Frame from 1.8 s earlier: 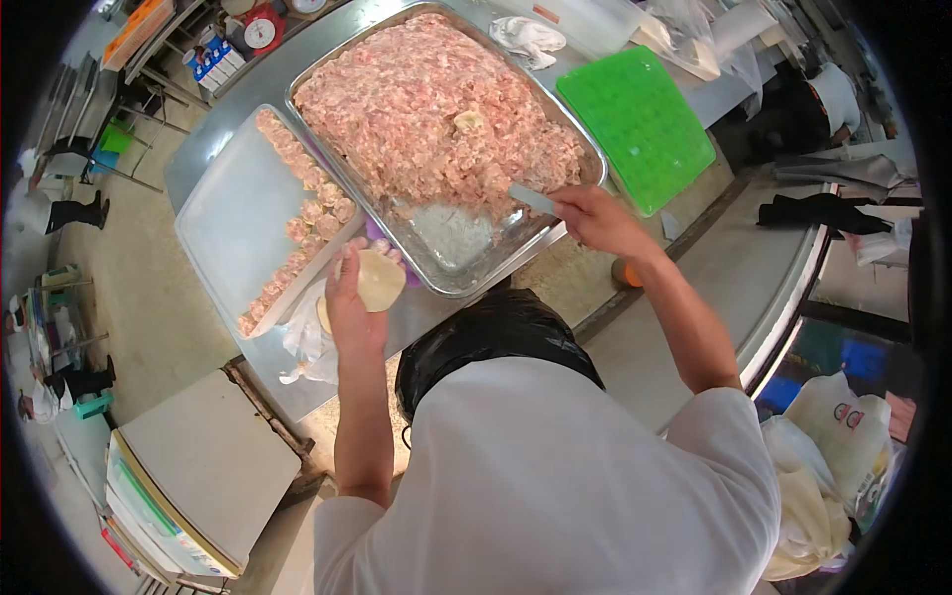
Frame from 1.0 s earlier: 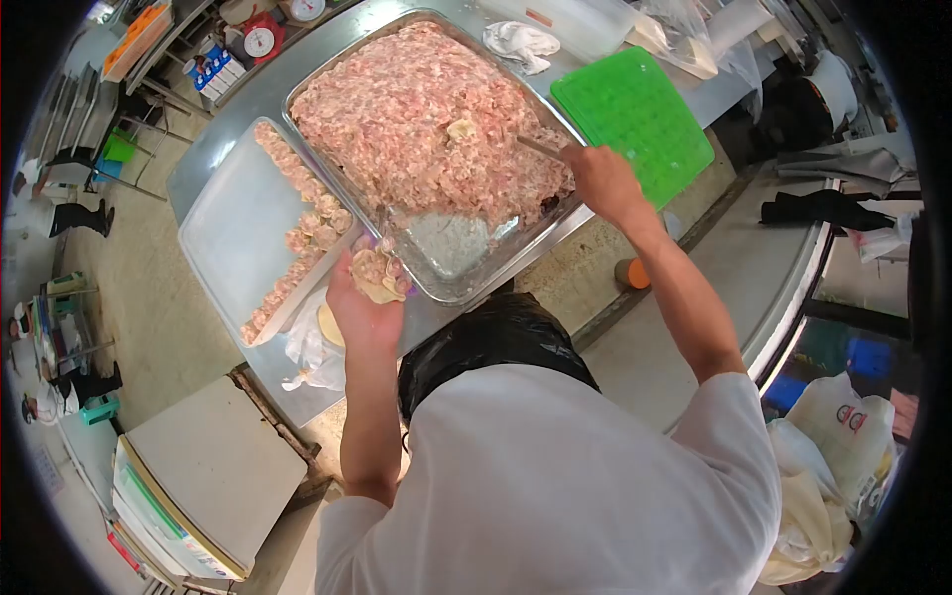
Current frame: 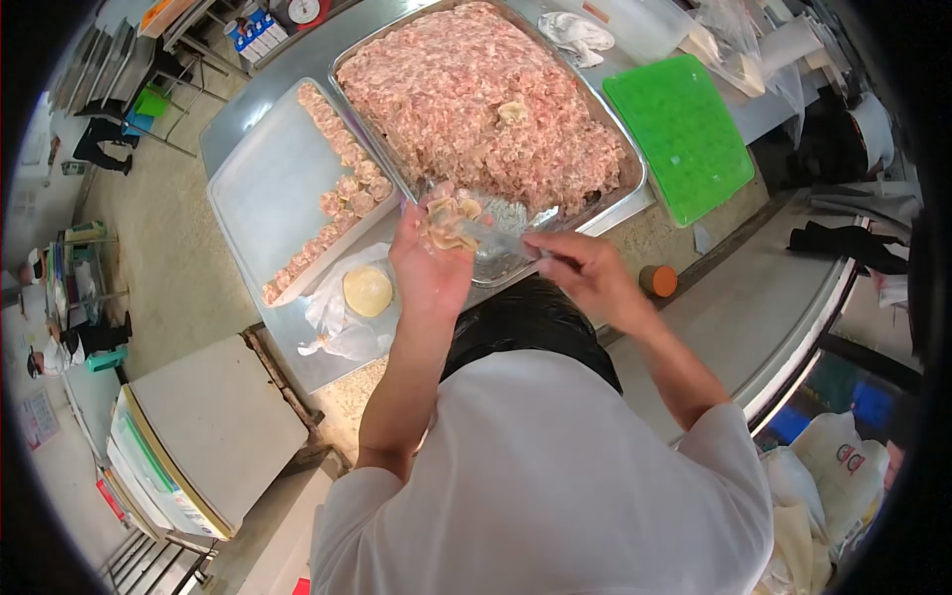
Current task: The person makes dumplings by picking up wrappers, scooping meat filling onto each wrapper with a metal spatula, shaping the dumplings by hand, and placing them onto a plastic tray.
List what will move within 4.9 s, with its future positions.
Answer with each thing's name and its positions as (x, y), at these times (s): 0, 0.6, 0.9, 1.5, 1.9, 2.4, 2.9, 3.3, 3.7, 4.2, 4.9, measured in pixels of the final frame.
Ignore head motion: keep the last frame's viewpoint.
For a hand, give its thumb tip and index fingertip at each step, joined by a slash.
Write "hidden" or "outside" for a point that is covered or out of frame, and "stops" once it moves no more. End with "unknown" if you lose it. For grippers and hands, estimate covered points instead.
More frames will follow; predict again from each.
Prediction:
metal spatula: (503, 239) (506, 245) (480, 255) (525, 272) (519, 277) (590, 182) (570, 175) (532, 261) (497, 277) (485, 283) (483, 267)
dumpling wrapper / dumpling: (449, 222) (436, 230) (428, 233) (464, 291) (456, 309) (437, 297) (439, 300) (454, 284) (441, 299) (431, 309) (413, 288)
left hand: (406, 206)/(438, 189) (397, 215)/(423, 206) (389, 216)/(412, 213) (477, 322)/(476, 272) (492, 327)/(480, 303) (482, 306)/(462, 286) (482, 306)/(464, 297) (494, 309)/(473, 262) (489, 306)/(474, 295) (473, 308)/(457, 300) (448, 302)/(434, 279)
right hand: (543, 259)/(530, 238) (555, 270)/(543, 246) (533, 269)/(524, 251) (571, 254)/(588, 251) (555, 257)/(582, 255) (629, 196)/(635, 197) (594, 187)/(601, 190) (583, 242)/(591, 248) (545, 258)/(565, 260) (527, 261)/(544, 261) (527, 245)/(550, 251)

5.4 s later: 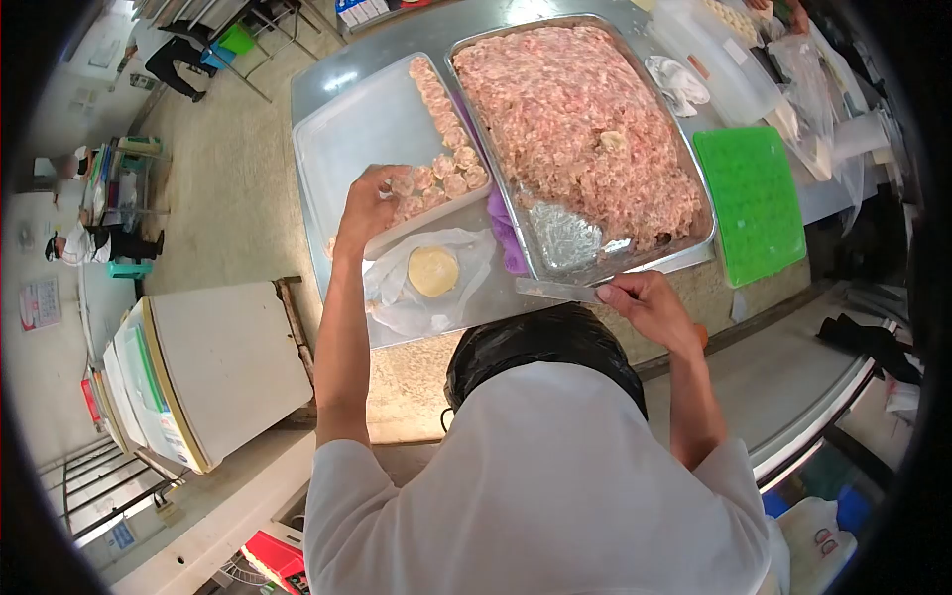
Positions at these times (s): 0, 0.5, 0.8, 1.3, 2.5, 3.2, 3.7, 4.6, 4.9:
metal spatula: (561, 290) (566, 281) (560, 282) (588, 273) (653, 248) (619, 259) (601, 265) (537, 250) (593, 259)
dumpling wrapper / dumpling: (433, 269) (433, 269) (439, 265) (392, 265) (423, 262) (467, 264) (531, 246) (483, 235) (456, 242)
left hand: (394, 200)/(405, 172) (384, 187)/(384, 167) (445, 276)/(438, 269) (371, 266)/(378, 264) (408, 245)/(410, 237) (449, 250)/(461, 236) (495, 224)/(523, 209) (442, 222)/(469, 208) (420, 234)/(447, 216)
right hand: (602, 290)/(614, 308) (601, 302)/(602, 299) (595, 311)/(595, 302) (603, 288)/(591, 270) (686, 260)/(665, 245) (647, 256)/(637, 253) (635, 282)/(618, 268) (594, 274)/(579, 253) (635, 274)/(625, 269)

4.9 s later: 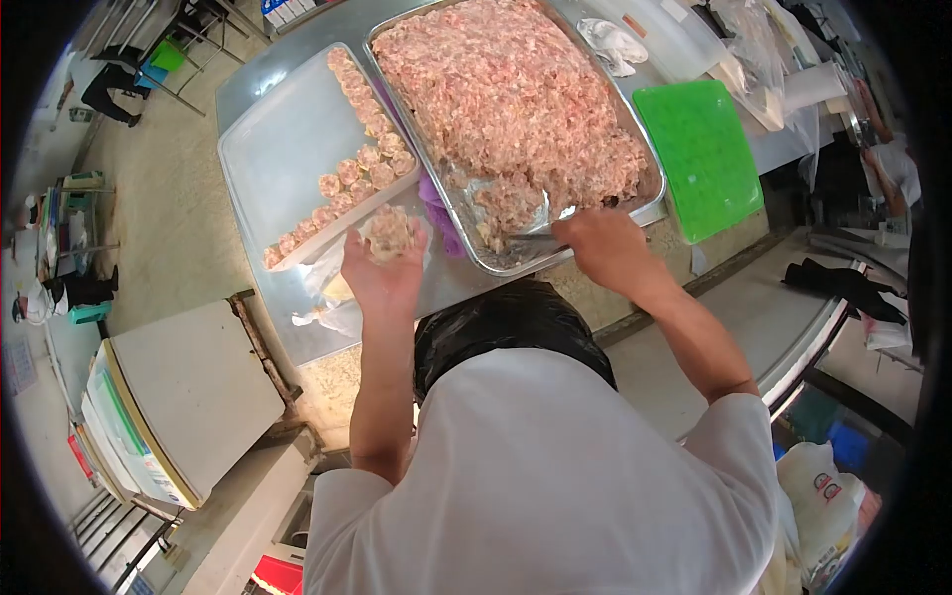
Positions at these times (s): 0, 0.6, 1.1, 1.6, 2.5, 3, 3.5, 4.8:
metal spatula: (535, 232) (511, 246) (508, 230) (530, 268) (576, 204) (535, 249) (638, 128) (553, 256)
dumpling wrapper / dumpling: (388, 234) (405, 239) (430, 229) (473, 291) (474, 228) (476, 255) (479, 248) (496, 272)
left hand: (350, 231)/(377, 208) (364, 231)/(392, 210) (400, 206)/(425, 209) (510, 318)/(500, 288) (516, 247)/(489, 208) (518, 269)/(501, 252) (513, 254)/(499, 252) (537, 279)/(522, 269)
right hand: (583, 242)/(571, 239) (566, 260)/(547, 250) (553, 242)/(547, 228) (576, 253)/(590, 250) (614, 220)/(622, 231) (583, 245)/(597, 256) (653, 148)/(649, 135) (603, 241)/(614, 239)

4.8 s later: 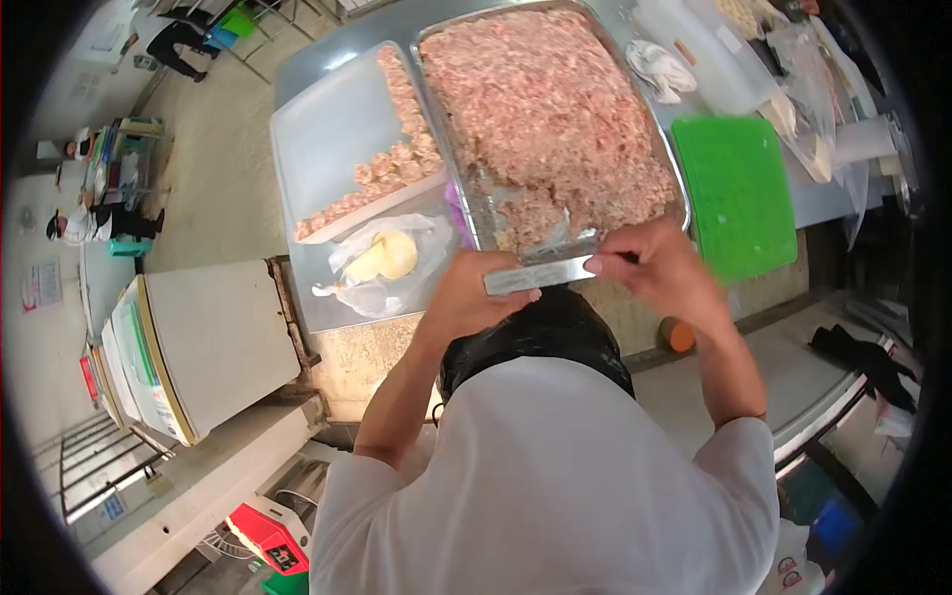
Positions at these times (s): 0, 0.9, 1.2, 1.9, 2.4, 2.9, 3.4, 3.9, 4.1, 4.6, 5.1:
metal spatula: (541, 274) (488, 283) (489, 277) (467, 267) (476, 301) (483, 301) (591, 262) (547, 264) (556, 225) (553, 216) (552, 243)
dumpling wrapper / dumpling: (492, 280) (428, 291) (430, 295) (423, 276) (332, 183) (345, 183) stops
dumpling wrapper / dumpling: hidden (353, 265) (353, 265) (353, 265) (353, 265) (353, 265) (355, 266) (368, 277) (374, 280) (375, 271) (378, 282)
left hand: (529, 293)/(518, 281) (462, 305)/(449, 292) (460, 305)/(443, 293) (454, 289)/(440, 266) (332, 196)/(338, 171) (335, 185)/(338, 166) (361, 260)/(359, 253) (344, 258)/(364, 246) (361, 261)/(374, 248) (373, 265)/(371, 246) (376, 271)/(376, 247)
right hand: (593, 267)/(608, 267) (532, 270)/(557, 276) (529, 270)/(557, 276) (510, 262)/(536, 279) (514, 299)/(534, 317) (522, 314)/(528, 315) (623, 274)/(606, 257) (589, 271)/(574, 266) (598, 245)/(588, 238) (590, 238)/(574, 223) (599, 253)/(589, 250)

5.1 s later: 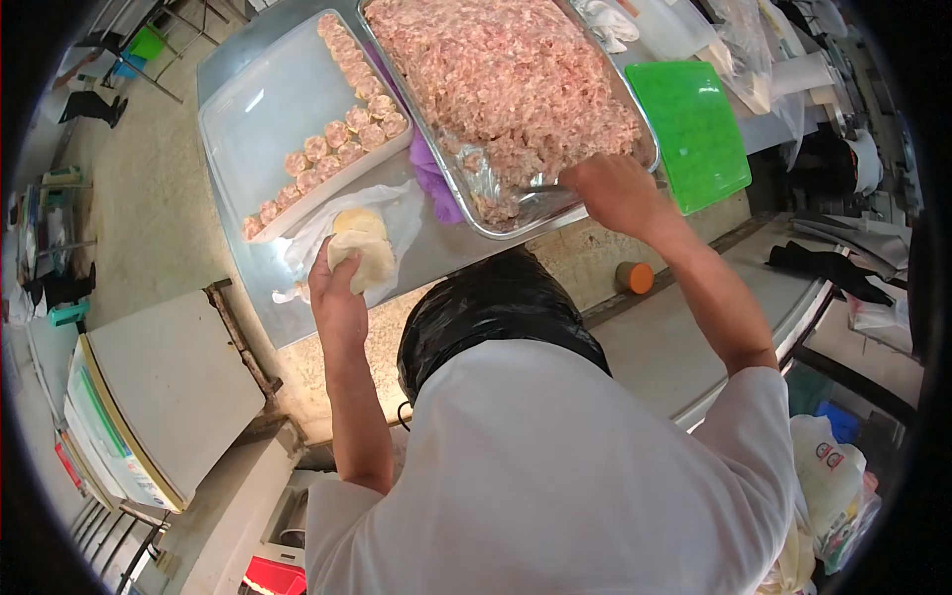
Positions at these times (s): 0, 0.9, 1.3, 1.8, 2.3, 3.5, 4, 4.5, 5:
metal spatula: (541, 187) (536, 215) (479, 221) (498, 175) (534, 197) (503, 147) (488, 155) (447, 222) (486, 235)
dumpling wrapper / dumpling: (361, 260) (400, 252) (422, 200) (375, 218) (392, 211) (386, 230) (384, 233) (394, 206) (429, 245)
left hand: (353, 251)/(346, 225) (381, 241)/(397, 221) (377, 192)/(415, 166) (336, 214)/(365, 189) (350, 203)/(377, 181) (346, 221)/(370, 202) (345, 223)/(370, 201) (349, 197)/(380, 179) (421, 232)/(431, 225)
right hand: (593, 189)/(581, 189) (563, 215)/(566, 217) (521, 247)/(506, 220) (543, 189)/(542, 189) (567, 205)/(571, 204) (540, 166)/(531, 160) (526, 166)/(522, 166) (515, 242)/(493, 217) (539, 228)/(532, 214)

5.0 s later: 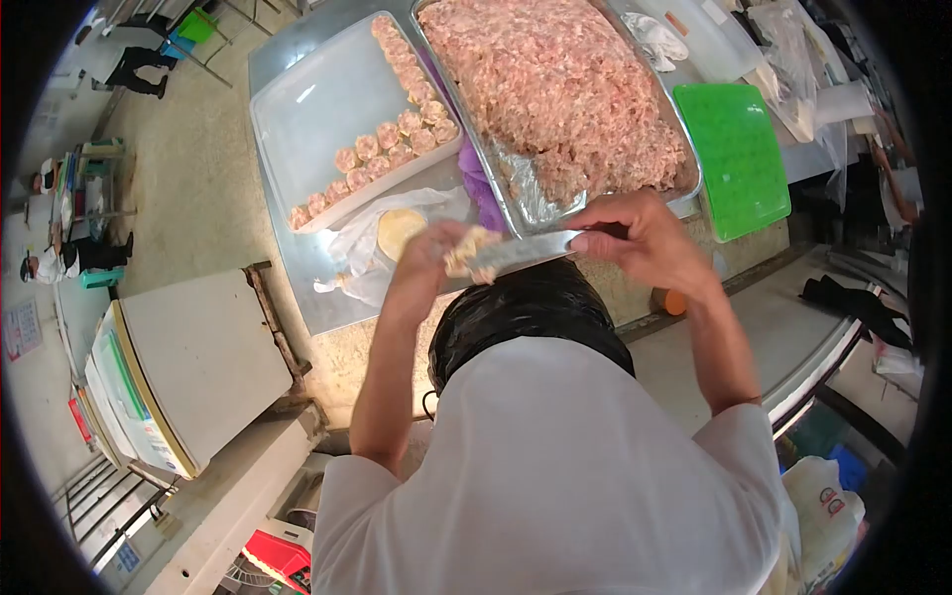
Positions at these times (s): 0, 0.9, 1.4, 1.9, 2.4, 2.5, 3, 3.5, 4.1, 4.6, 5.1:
metal spatula: (527, 248) (560, 231) (547, 252) (542, 251) (545, 246) (529, 260) (518, 261) (516, 239) (524, 257) (524, 275) (521, 261)
dumpling wrapper / dumpling: (472, 253) (481, 248) (482, 270) (473, 268) (481, 265) (483, 269) (470, 273) (461, 262) (332, 196) (321, 174) hidden
left hand: (465, 239)/(475, 233) (526, 280)/(503, 238) (527, 281)/(507, 271) (529, 284)/(515, 241) (524, 273)/(508, 261) (526, 275)/(511, 264) (511, 281)/(491, 272) (498, 279)/(482, 252) (349, 215)/(337, 177) (316, 189)/(324, 164) (418, 236)/(409, 228)
right hand: (578, 246)/(572, 232) (608, 230)/(619, 239) (597, 246)/(609, 246) (586, 235)/(601, 242) (595, 228)/(616, 232) (575, 241)/(596, 240) (570, 244)/(595, 244) (564, 223)/(588, 231) (564, 246)/(583, 259) (564, 269)/(576, 277) (565, 275)/(568, 271)

